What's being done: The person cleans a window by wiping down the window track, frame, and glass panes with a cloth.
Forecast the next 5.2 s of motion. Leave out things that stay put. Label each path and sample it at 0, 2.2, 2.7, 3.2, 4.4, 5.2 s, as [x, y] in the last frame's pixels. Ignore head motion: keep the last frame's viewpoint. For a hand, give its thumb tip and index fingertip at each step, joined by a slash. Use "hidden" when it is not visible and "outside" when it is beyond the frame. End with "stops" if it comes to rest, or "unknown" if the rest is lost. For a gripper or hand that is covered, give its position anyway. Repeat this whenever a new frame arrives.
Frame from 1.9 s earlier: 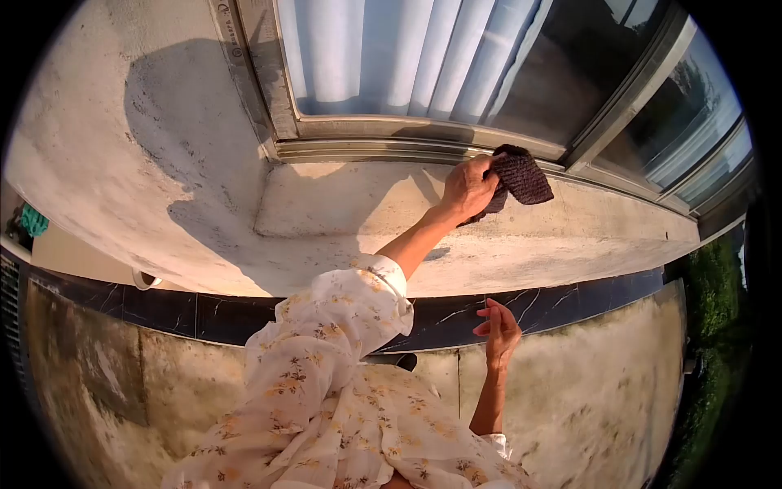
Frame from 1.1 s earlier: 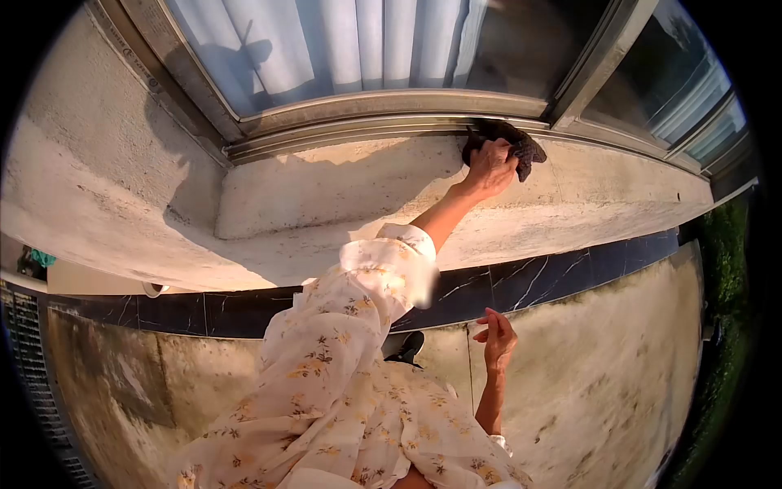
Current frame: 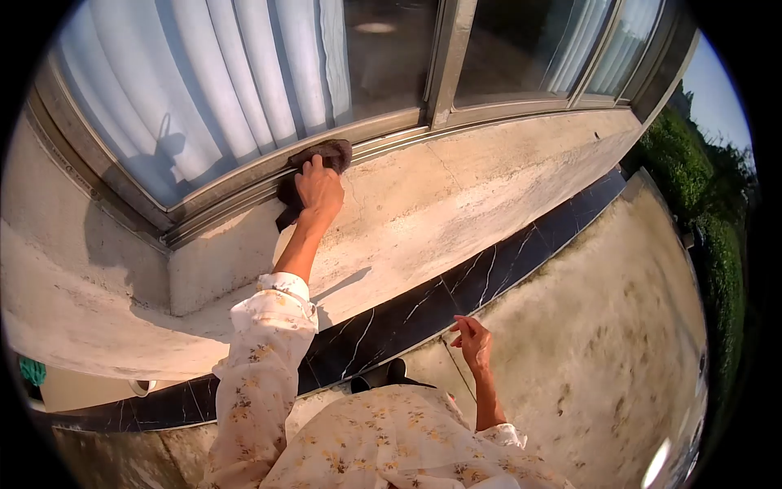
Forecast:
dark brown cloth: [313, 169] hidden hidden outside [177, 13] [175, 103]

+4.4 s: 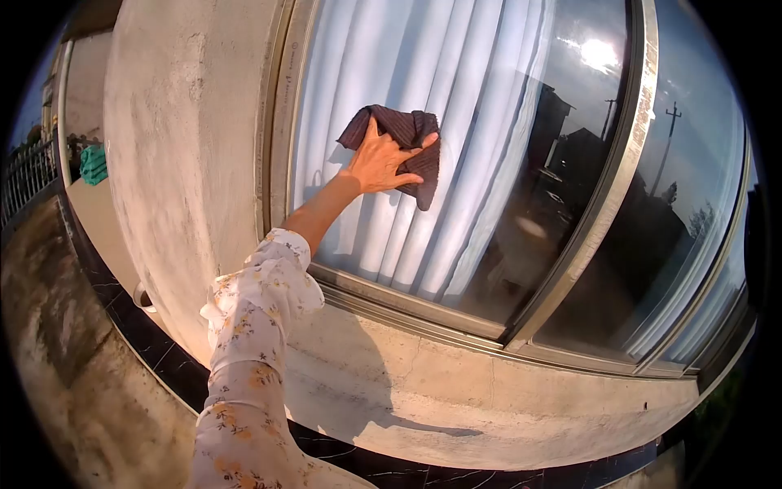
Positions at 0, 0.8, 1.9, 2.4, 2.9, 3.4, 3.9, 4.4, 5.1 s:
dark brown cloth: [397, 144] [356, 202] [570, 188] [564, 313] [676, 226] [678, 161] [630, 332] [712, 232] [707, 262]
left hand: [419, 181]/[435, 138] [382, 216]/[370, 177] [586, 222]/[595, 194] [565, 333]/[577, 310] [676, 252]/[690, 232] [675, 178]/[688, 149] [617, 347]/[639, 338] [708, 240]/[723, 231] [701, 274]/[712, 262]
right hand: [525, 488]/[522, 487] [534, 481]/[526, 480] outside outside outside [612, 461]/[609, 461] [596, 487]/[589, 488] [621, 481]/[615, 483] [634, 478]/[628, 480]

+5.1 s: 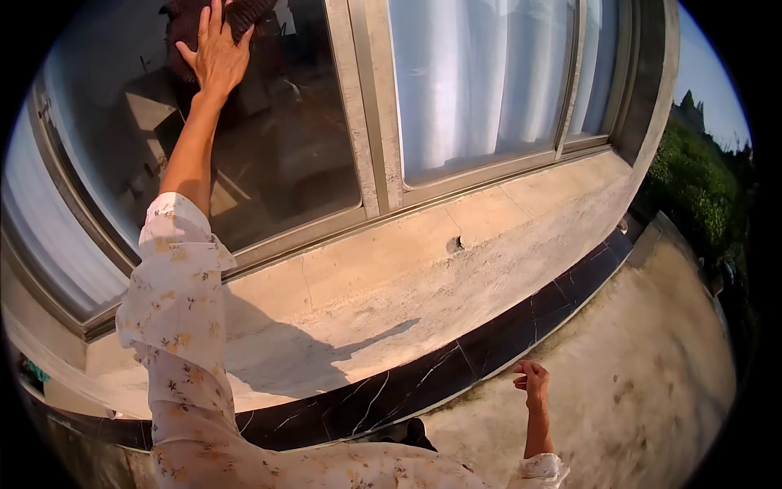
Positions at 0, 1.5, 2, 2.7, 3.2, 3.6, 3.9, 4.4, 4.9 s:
dark brown cloth: [214, 22] [491, 170] [533, 161] [581, 86] [572, 65] [613, 137] [628, 177] [585, 104] outside
left hand: [254, 31]/outside [499, 176]/[493, 172] [543, 161]/[538, 156] [581, 89]/[584, 70] [567, 74]/[583, 56] [613, 144]/[618, 120] [626, 144]/[616, 121] [578, 94]/[576, 83] [570, 100]/[569, 88]
right hand: [527, 361]/[520, 364] [579, 295]/[573, 299] [600, 284]/[596, 288] [600, 256]/[596, 259] [615, 237]/[610, 241] [631, 159]/[614, 152] [628, 161]/[618, 157] [584, 118]/[582, 105] outside

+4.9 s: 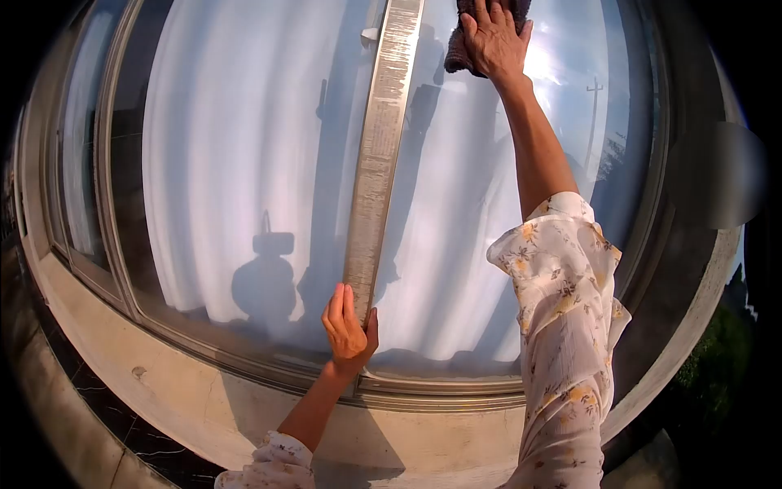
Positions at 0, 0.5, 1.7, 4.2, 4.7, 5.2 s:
dark brown cloth: [486, 29] [406, 335] [482, 240] hidden hidden hidden
right hand: [464, 33]/[475, 12] [406, 351]/[394, 329] [451, 265]/[480, 235] unknown

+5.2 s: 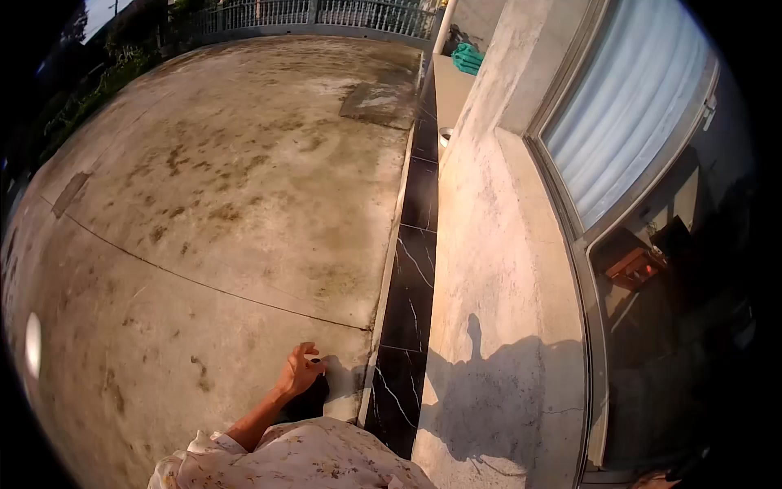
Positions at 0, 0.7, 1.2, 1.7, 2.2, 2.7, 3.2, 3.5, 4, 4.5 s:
dark brown cloth: hidden [665, 297] [612, 169] [587, 84] [576, 61] [553, 90] [547, 86] [543, 99] [577, 42] [566, 60]
left hand: [324, 366]/[311, 344] [320, 222]/[317, 215] [354, 161]/[352, 161] [396, 142]/[395, 142] [422, 122]/[421, 123] [425, 116]/[425, 117] [428, 120]/[428, 121] [486, 97]/[489, 91] [507, 101]/[507, 88] [505, 100]/[509, 90]

